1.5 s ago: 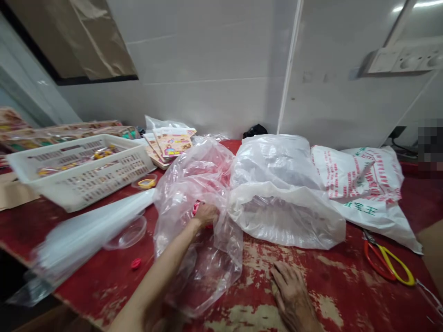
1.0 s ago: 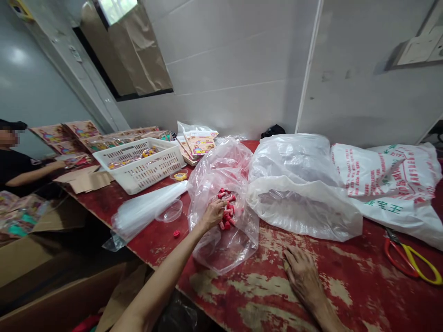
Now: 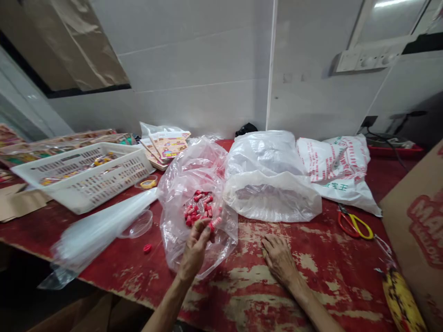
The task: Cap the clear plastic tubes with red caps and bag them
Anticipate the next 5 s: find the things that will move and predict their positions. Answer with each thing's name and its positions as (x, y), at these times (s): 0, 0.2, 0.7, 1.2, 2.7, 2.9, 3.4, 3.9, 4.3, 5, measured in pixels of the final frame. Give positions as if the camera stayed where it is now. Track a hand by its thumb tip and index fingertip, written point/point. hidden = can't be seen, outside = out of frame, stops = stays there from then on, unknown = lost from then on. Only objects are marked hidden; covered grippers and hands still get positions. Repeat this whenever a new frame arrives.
red cap with pink insert: (215, 223) (236, 236) (226, 235) (228, 234) (270, 272) (270, 274) (265, 266) (267, 242) (270, 240) (270, 240)
clear plastic tube: hidden hidden hidden (251, 202) (284, 277) (282, 281) (272, 270) (275, 245) (280, 246) (280, 246)
left hand: (211, 226)/(213, 221) (233, 240)/(232, 237) (221, 237)/(223, 234) (223, 236)/(224, 235) (262, 271)/(264, 266) (264, 275)/(266, 267) (255, 266)/(263, 264) (202, 224)/(202, 225) (207, 230)/(207, 230) (207, 233)/(210, 230)
right hand: (268, 248)/(261, 242) (267, 246)/(261, 242) (250, 197)/(249, 194) (251, 205)/(252, 204) (281, 279)/(275, 271) (277, 281)/(270, 269) (270, 271)/(265, 260) (276, 242)/(271, 236) (260, 203)/(257, 203) (254, 199)/(254, 195)

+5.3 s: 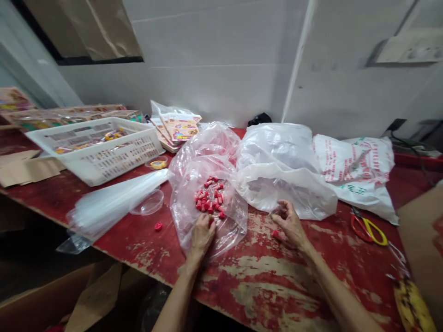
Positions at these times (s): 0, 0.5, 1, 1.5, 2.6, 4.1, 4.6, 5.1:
red cap with pink insert: (212, 221) (251, 238) (270, 255) (274, 259) (269, 247) stops
clear plastic tube: (276, 210) (274, 246) (292, 262) (289, 266) (277, 254) hidden hidden (276, 261)
red cap with pink insert: hidden hidden hidden hidden hidden hidden (206, 192) (244, 225)
left hand: (213, 221)/(215, 222) (246, 237)/(240, 233) (269, 256)/(261, 250) (267, 260)/(266, 252) (222, 218)/(227, 217) (213, 200)/(212, 198) (208, 194)/(210, 191) (242, 224)/(239, 220)
right hand: (273, 213)/(276, 202) (282, 258)/(278, 238) (299, 266)/(301, 259) (286, 270)/(285, 259) (276, 256)/(274, 243) (276, 255)/(273, 242) (280, 256)/(271, 240) (276, 192)/(271, 191)

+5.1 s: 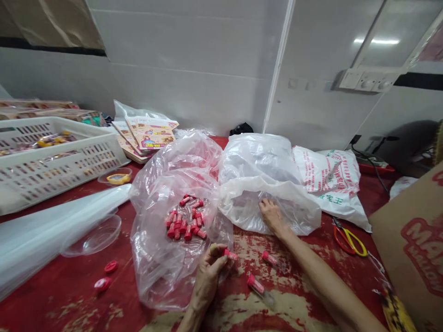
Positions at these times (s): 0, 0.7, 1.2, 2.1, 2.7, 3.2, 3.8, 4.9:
red cap with pink insert: (230, 255) (230, 246) (248, 268) (278, 282) (270, 259) stops
clear plastic tube: hidden (252, 235) (270, 273) (294, 288) (282, 268) stops
red cap with pink insert: hidden hidden hidden hidden hidden (202, 230) (192, 225) (288, 301)
clear plastic tube: hidden hidden hidden hidden hidden hidden (267, 205) (309, 291)
left hand: (228, 255)/(225, 249) (227, 250)/(222, 244) (246, 272)/(242, 260) (252, 274)/(258, 270) (198, 234)/(201, 232) (201, 234)/(201, 229) (191, 229)/(185, 224) (283, 305)/(284, 309)
right hand: (264, 209)/(259, 207) (259, 235)/(255, 228) (277, 279)/(273, 266) (295, 291)/(286, 276) (289, 244)/(282, 241) (258, 197)/(261, 193) (263, 209)/(264, 201) (322, 302)/(316, 285)

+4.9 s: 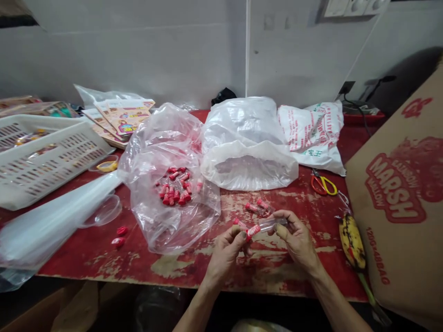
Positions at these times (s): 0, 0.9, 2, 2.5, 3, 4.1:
red cap with pink insert: (253, 231) (256, 238) (264, 203) stops
clear plastic tube: (273, 223) (270, 242) (272, 206) stops
red cap with pink insert: hidden hidden hidden hidden (211, 214) (252, 242)
left hand: (247, 233)/(250, 236) (251, 240)/(253, 228) (184, 200)/(185, 197) unknown
right hand: (275, 226)/(275, 217) (262, 244)/(261, 234) (268, 206)/(264, 201) (259, 176)/(256, 175) (248, 160)/(251, 156) (268, 251)/(257, 238)

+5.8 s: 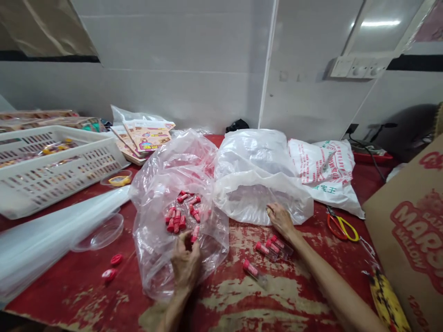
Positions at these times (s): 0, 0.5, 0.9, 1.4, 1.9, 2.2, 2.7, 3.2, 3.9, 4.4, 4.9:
red cap with pink insert: (250, 268) (250, 268) (250, 268) (250, 268) (250, 268) (250, 268) (250, 268) (250, 268) (250, 268) (247, 259) (245, 251)
clear plastic tube: (262, 280) (262, 280) (262, 280) (262, 280) (262, 280) (262, 280) (262, 280) (262, 280) (262, 280) (257, 266) (251, 245)
red cap with pink insert: (195, 234) (198, 236) (199, 235) (249, 271) (267, 287) (275, 292) (284, 299) (279, 302) (283, 300) hidden hidden
clear plastic tube: hidden hidden (260, 197) (270, 269) (285, 290) (294, 298) (303, 301) (300, 307) (298, 299) hidden hidden
left hand: (194, 240)/(193, 232) (197, 241)/(195, 234) (196, 241)/(196, 237) (245, 276)/(240, 265) (264, 299)/(261, 281) (273, 304)/(269, 286) (274, 306)/(272, 287) (271, 307)/(272, 295) (277, 306)/(279, 294) (246, 267)/(255, 262) (241, 259)/(244, 253)
right hand: (268, 209)/(264, 208) (254, 189)/(259, 188) (259, 200)/(257, 196) (281, 275)/(270, 262) (287, 297)/(279, 277) (292, 306)/(288, 285) (300, 299)/(296, 290) (296, 313)/(292, 298) (288, 303)/(293, 271) (292, 295)/(285, 268) (293, 295)/(290, 268)

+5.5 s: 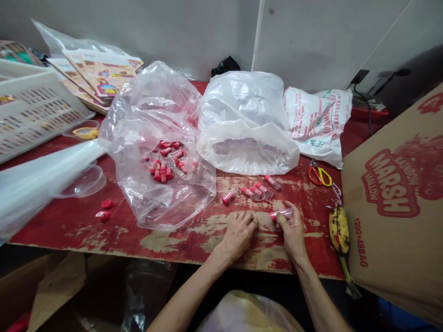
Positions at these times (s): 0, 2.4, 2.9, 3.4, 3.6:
red cap with pink insert: (276, 216) hidden (250, 229) (264, 228) (255, 227)
clear plastic tube: (287, 213) hidden (256, 221) (274, 226) hidden

